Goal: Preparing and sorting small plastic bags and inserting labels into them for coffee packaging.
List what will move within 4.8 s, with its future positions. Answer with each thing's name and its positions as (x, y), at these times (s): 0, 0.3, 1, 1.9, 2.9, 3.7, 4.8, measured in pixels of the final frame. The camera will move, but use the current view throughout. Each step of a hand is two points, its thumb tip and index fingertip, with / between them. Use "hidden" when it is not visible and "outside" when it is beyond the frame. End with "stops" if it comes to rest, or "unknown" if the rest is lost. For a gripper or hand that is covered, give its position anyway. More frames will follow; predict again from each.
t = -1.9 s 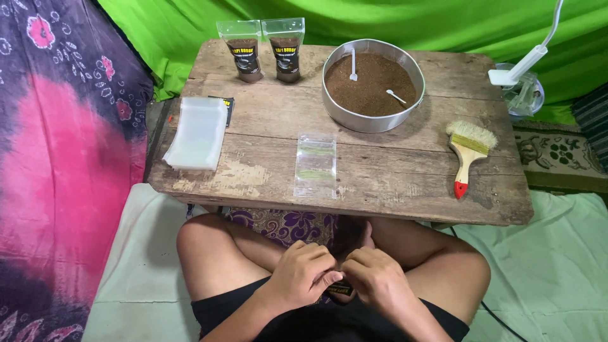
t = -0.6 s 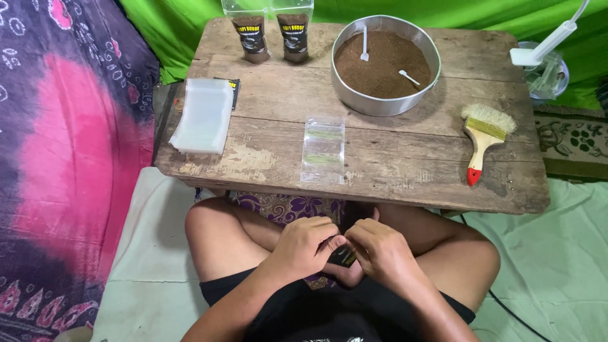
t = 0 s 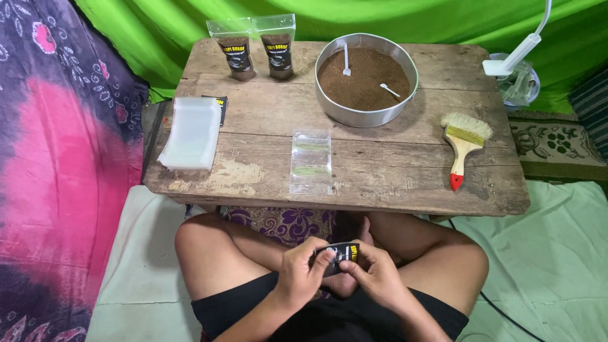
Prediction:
black coffee label sticker: (340, 256) (339, 258) (350, 253) (350, 266) (339, 244) (339, 235) (342, 235)
left hand: (335, 252)/(330, 253) (334, 263)/(334, 267) (335, 252)/(324, 268) (344, 262)/(335, 282) (331, 246)/(328, 238) (328, 240)/(319, 225) (346, 257)/(344, 246)
right hand: (342, 267)/(340, 260) (338, 271)/(346, 269) (356, 256)/(357, 264) (363, 250)/(371, 270) (362, 249)/(364, 240) (355, 249)/(356, 241) (359, 254)/(352, 244)

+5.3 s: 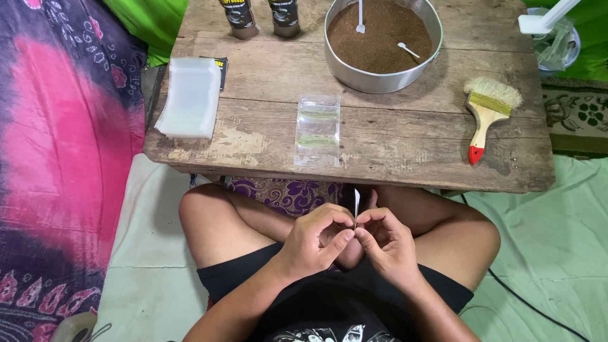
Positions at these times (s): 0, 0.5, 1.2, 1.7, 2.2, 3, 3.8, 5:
black coffee label sticker: (355, 209) (351, 211) (346, 211) (352, 214) (343, 210) (335, 190) (356, 151) (328, 132)
white sticker backing paper: hidden hidden (349, 212) (366, 209) (411, 181) (474, 136) stops
left hand: (352, 235)/(350, 227) (346, 231)/(348, 227) (347, 233)/(347, 229) (341, 229)/(339, 235) (329, 226)/(326, 233) (331, 210)/(330, 217) (306, 158)/(307, 136) (312, 142)/(308, 134)
right hand: (356, 234)/(359, 222) (354, 242)/(357, 221) (350, 236)/(354, 224) (390, 202)/(384, 206) (433, 172)/(437, 166) (347, 215)/(353, 198) (370, 147)/(375, 142) (341, 142)/(335, 135)

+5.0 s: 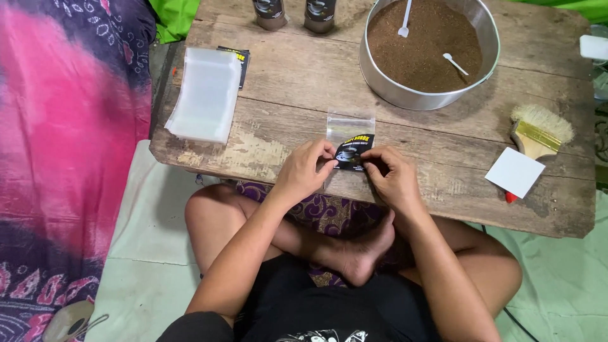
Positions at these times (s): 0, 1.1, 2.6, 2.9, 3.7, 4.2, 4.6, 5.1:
right hand: (365, 165)/(360, 157) (364, 166)/(362, 158) (364, 167)/(360, 155) (363, 168)/(360, 156) (356, 192)/(356, 181) (349, 191)/(344, 165) (344, 192)/(341, 170) (364, 199)/(370, 178)

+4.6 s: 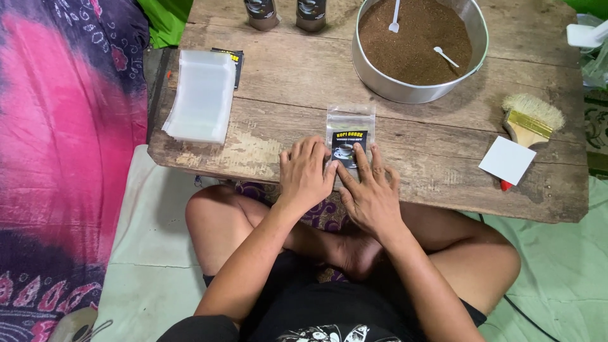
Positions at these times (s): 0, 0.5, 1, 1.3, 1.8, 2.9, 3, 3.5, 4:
left hand: (334, 163)/(327, 155) (333, 162)/(328, 158) (336, 163)/(328, 157) (335, 164)/(330, 159) (343, 171)/(341, 170) (332, 181)/(337, 155) (332, 180)/(336, 154) (333, 183)/(343, 155) (331, 182)/(336, 153)
right hand: (342, 187)/(338, 165) (362, 193)/(367, 172) (342, 188)/(345, 162) (347, 185)/(346, 162) (359, 185)/(365, 159) (357, 183)/(364, 156) (356, 185)/(364, 157) (349, 183)/(348, 156) (357, 175)/(363, 150)

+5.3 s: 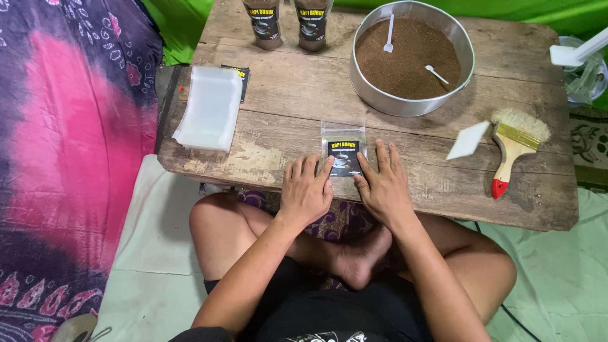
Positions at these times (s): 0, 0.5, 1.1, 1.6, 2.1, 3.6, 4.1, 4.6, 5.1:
white sticker backing paper: (468, 141) (468, 141) (468, 141) (468, 141) (468, 141) (468, 141) (468, 141) (442, 203) (512, 63)
left hand: (328, 182)/(333, 158) (335, 181)/(340, 157) (330, 181)/(333, 154) (335, 173)/(339, 146) (327, 169)/(325, 143) (326, 171)/(333, 142) stops
right hand: (355, 176)/(357, 157) (347, 176)/(346, 157) (355, 175)/(359, 150) (350, 171)/(349, 147) (358, 165)/(364, 141) (340, 164)/(344, 139) (368, 208)/(367, 193) (432, 202)/(440, 191) (534, 111)/(537, 99)

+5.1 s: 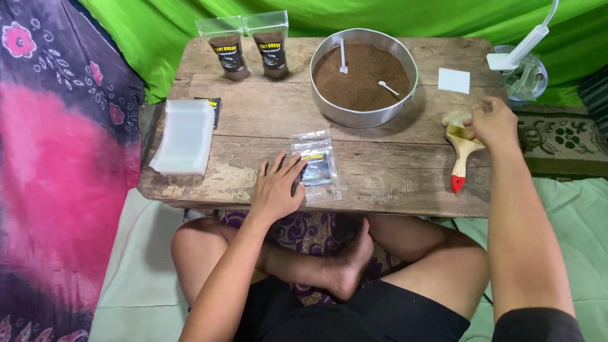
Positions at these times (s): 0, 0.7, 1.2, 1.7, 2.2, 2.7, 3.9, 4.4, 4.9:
wooden paintbrush with red tip: (464, 144) (412, 150) (356, 149) (303, 182) (309, 167) (311, 152) (313, 160) (307, 165) (378, 161)
left hand: (299, 186)/(302, 160) (304, 186)/(303, 149) (309, 193)/(298, 143) (303, 193)/(296, 140) (310, 199)/(294, 140) (309, 202)/(296, 142) (306, 202)/(294, 142) (305, 201)/(294, 142) (309, 200)/(302, 147)
right hand: (479, 113)/(481, 102) (413, 151)/(407, 134) (350, 163)/(348, 142) (319, 183)/(313, 178) (324, 165)/(306, 159) (318, 160)/(326, 158) (321, 165)/(328, 167) (315, 173)/(324, 170) (380, 157)/(372, 145)

